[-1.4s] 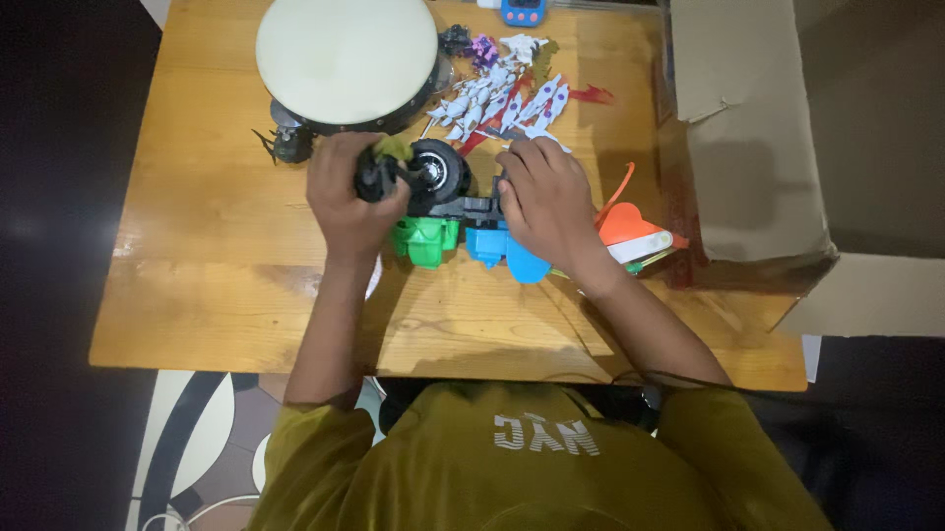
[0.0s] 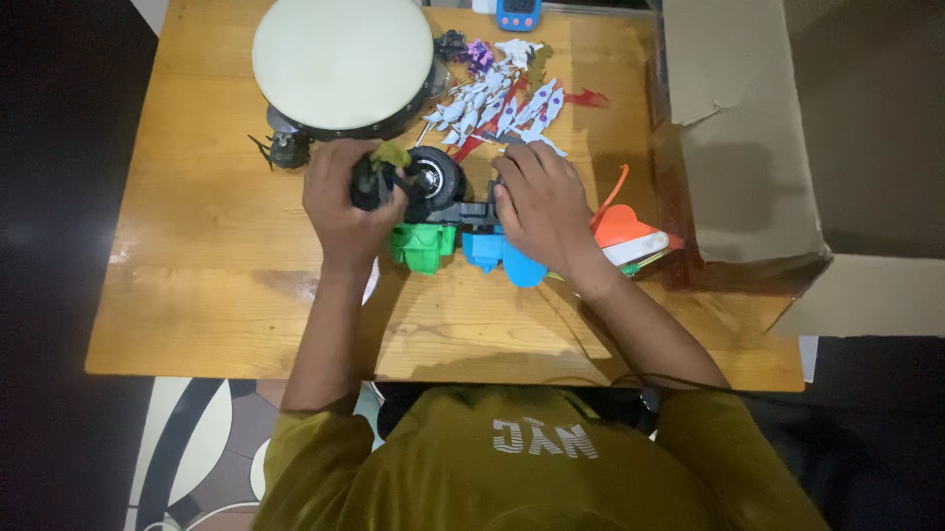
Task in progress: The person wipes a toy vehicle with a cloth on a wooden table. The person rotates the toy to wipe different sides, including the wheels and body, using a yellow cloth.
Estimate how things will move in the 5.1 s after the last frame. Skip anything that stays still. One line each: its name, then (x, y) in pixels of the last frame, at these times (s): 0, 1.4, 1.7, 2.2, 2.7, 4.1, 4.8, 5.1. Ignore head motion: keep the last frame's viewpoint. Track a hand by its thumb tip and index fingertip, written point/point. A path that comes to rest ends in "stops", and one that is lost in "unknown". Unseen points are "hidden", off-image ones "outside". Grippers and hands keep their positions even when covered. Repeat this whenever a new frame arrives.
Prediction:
yellow and dark grey cloth: (380, 174) (409, 176) (402, 178) (380, 168) (427, 189) (461, 202) (440, 192) (360, 153)
left hand: (405, 178)/(384, 149) (435, 193)/(400, 146) (428, 202)/(400, 148) (413, 190)/(388, 139) (443, 211)/(419, 159) (458, 212)/(437, 167) (446, 199)/(420, 156) (399, 168)/(369, 126)

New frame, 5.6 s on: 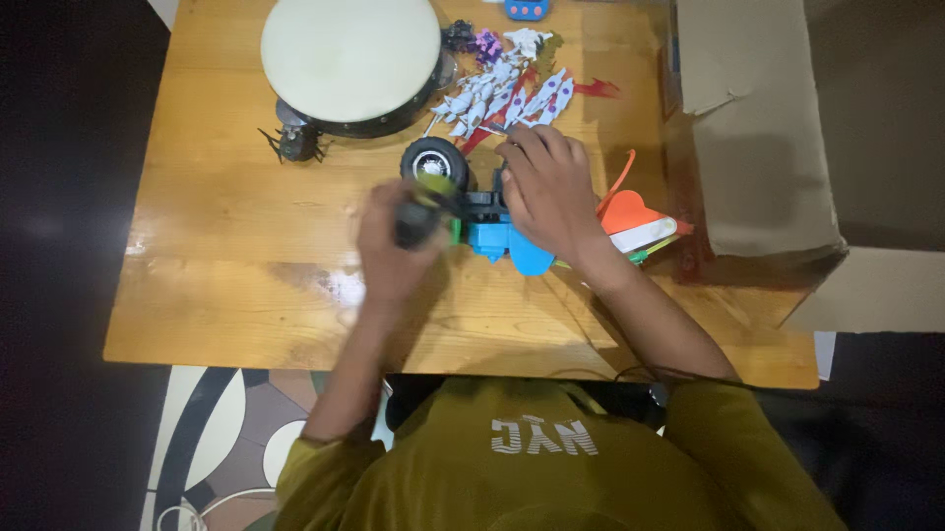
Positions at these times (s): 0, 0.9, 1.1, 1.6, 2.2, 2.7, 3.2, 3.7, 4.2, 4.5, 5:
yellow and dark grey cloth: (424, 211) (521, 217) (568, 179) (546, 179) (515, 208) (585, 160) (571, 163) (510, 196) (562, 157) (522, 183) (576, 148)
left hand: (441, 222)/(417, 180) (487, 235)/(504, 154) (496, 244)/(503, 148) (478, 244)/(506, 145) (475, 235)/(494, 146) (479, 232)/(512, 154) (469, 232)/(508, 165) (472, 234)/(496, 176) (473, 238)/(510, 173) (470, 236)/(503, 175) (472, 234)/(512, 171)
right hand: (508, 180)/(500, 152) (522, 242)/(520, 192) (541, 216)/(555, 159) (539, 229)/(547, 158) (524, 223)/(526, 180) (559, 188)/(548, 131) (547, 185)/(548, 147) (521, 216)/(513, 167) (550, 190)/(546, 148) (533, 200)/(528, 165) (543, 190)/(547, 159)

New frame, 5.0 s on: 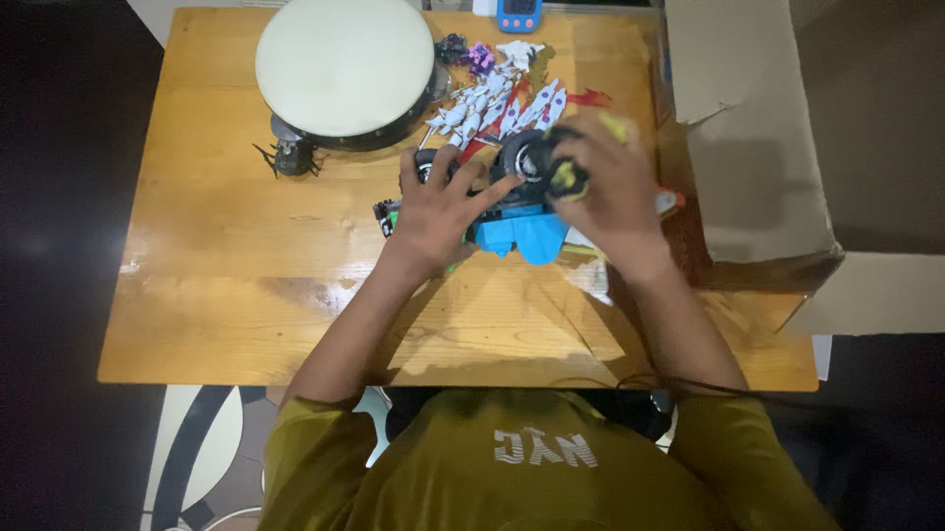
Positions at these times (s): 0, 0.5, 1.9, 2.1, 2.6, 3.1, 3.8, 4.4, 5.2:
yellow and dark grey cloth: (571, 159) (557, 168) (544, 165) (520, 184) (545, 159) (551, 157) (562, 167) (498, 233) (504, 223)
left hand: (469, 246)/(508, 183) (476, 247)/(503, 182) (472, 245)/(502, 187) (472, 247)/(496, 187) (473, 250)/(503, 181) (471, 247)/(500, 186) (470, 244)/(503, 173) (445, 244)/(481, 160) (446, 245)/(451, 139)
right hand: (540, 202)/(544, 171) (542, 207)/(537, 172) (529, 204)/(534, 142) (533, 210)/(524, 158) (539, 211)/(553, 143) (530, 213)/(543, 153) (533, 222)/(543, 166) (525, 260)/(508, 216) (511, 252)/(514, 213)

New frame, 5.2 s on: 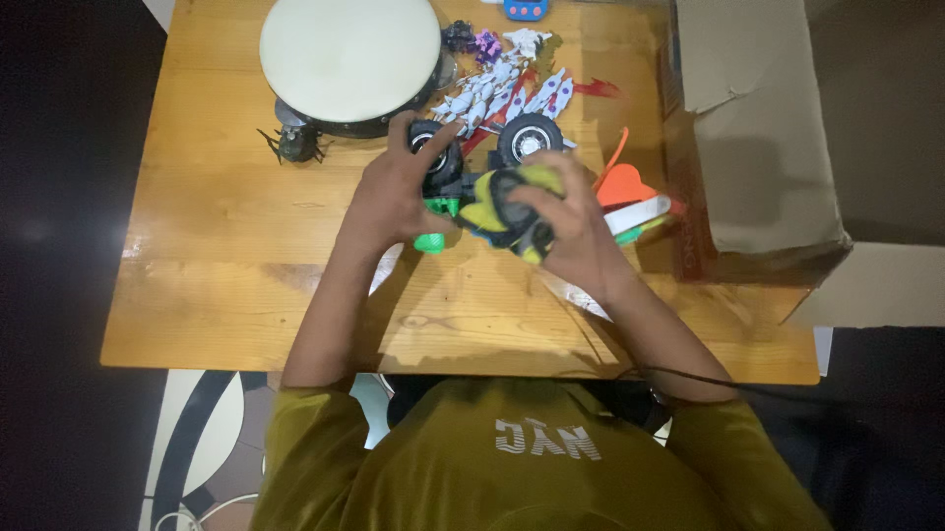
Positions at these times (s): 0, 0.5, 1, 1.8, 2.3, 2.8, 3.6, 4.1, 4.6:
yellow and dark grey cloth: (509, 209) (490, 232) (490, 239) (511, 227) (558, 209) (562, 205) (531, 163) (588, 126) (522, 175)
left hand: (451, 231)/(458, 124) (453, 232)/(461, 125) (461, 233)/(469, 130) (459, 238)/(467, 131) (458, 240)/(467, 131) (461, 238)/(468, 129) (461, 246)/(480, 137) stops
right hand: (516, 240)/(519, 199) (506, 252)/(496, 220) (511, 265)/(493, 232) (513, 287)/(501, 231) (565, 250)/(549, 212) (571, 244)/(557, 204) (535, 203)/(531, 160) (559, 168)/(567, 128) (537, 196)/(538, 166)

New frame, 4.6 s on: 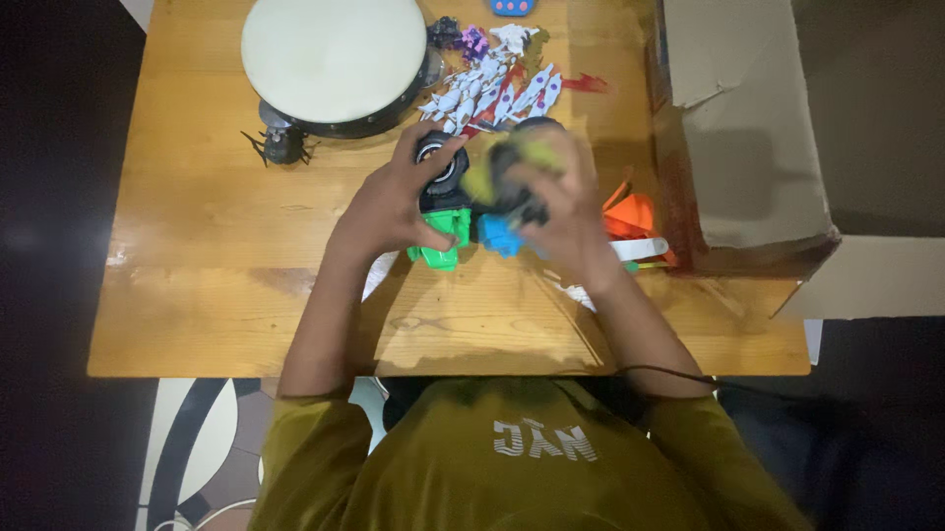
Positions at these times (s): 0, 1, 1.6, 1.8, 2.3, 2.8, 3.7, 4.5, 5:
yellow and dark grey cloth: (511, 174) (545, 130) (515, 143) (518, 142) (549, 120) (545, 124) (501, 154) (530, 137) (499, 164)
left hand: (447, 249)/(465, 143) (452, 246)/(463, 138) (448, 248)/(463, 138) (448, 247)/(462, 136) (448, 250)/(462, 136) (451, 247)/(464, 136) (452, 245)/(462, 137) (450, 239)/(465, 131) (446, 230)/(483, 120)
right hand: (527, 195)/(527, 165) (542, 170)/(536, 127) (520, 178)/(513, 139) (530, 182)/(516, 145) (532, 173)/(526, 124) (543, 165)/(536, 118) (513, 184)/(507, 147) (536, 167)/(522, 129) (529, 212)/(501, 171)

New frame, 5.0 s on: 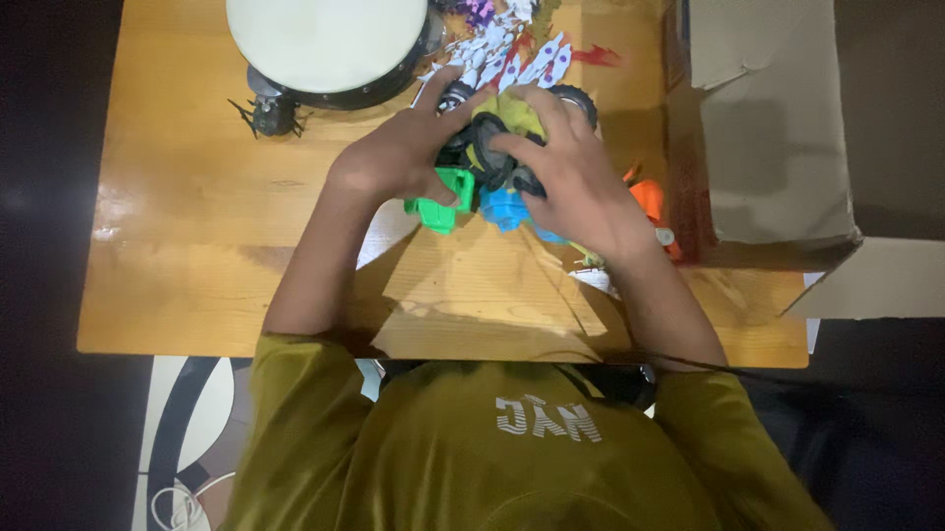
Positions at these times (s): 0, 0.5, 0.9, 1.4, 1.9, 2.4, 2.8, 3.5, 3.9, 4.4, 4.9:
green and blue toy excavator truck: (489, 170) (487, 167) (488, 166) (489, 165) (495, 161) (491, 161) (493, 160) (491, 149) stops
yellow and dark grey cloth: (502, 145) (507, 140) (512, 135) (503, 147) (574, 97) (581, 87) (560, 107) (570, 93) (561, 96) (512, 118) (508, 148)
left hand: (444, 213)/(486, 96) (448, 213)/(495, 84) (446, 213)/(492, 88) (447, 215)/(493, 87) (450, 205)/(494, 84) (449, 209)/(491, 85) (450, 210)/(489, 84) (448, 194)/(485, 76) (448, 188)/(480, 66) (444, 191)/(476, 67) (441, 192)/(475, 70)
right hand: (531, 197)/(504, 152) (540, 168)/(512, 126) (533, 168)/(518, 118) (526, 189)/(514, 135) (571, 157)/(557, 88) (572, 162)/(576, 80) (544, 159)/(544, 80) (555, 145)/(554, 83) (553, 148)/(549, 94) (535, 161)/(538, 107) (544, 174)/(528, 138)

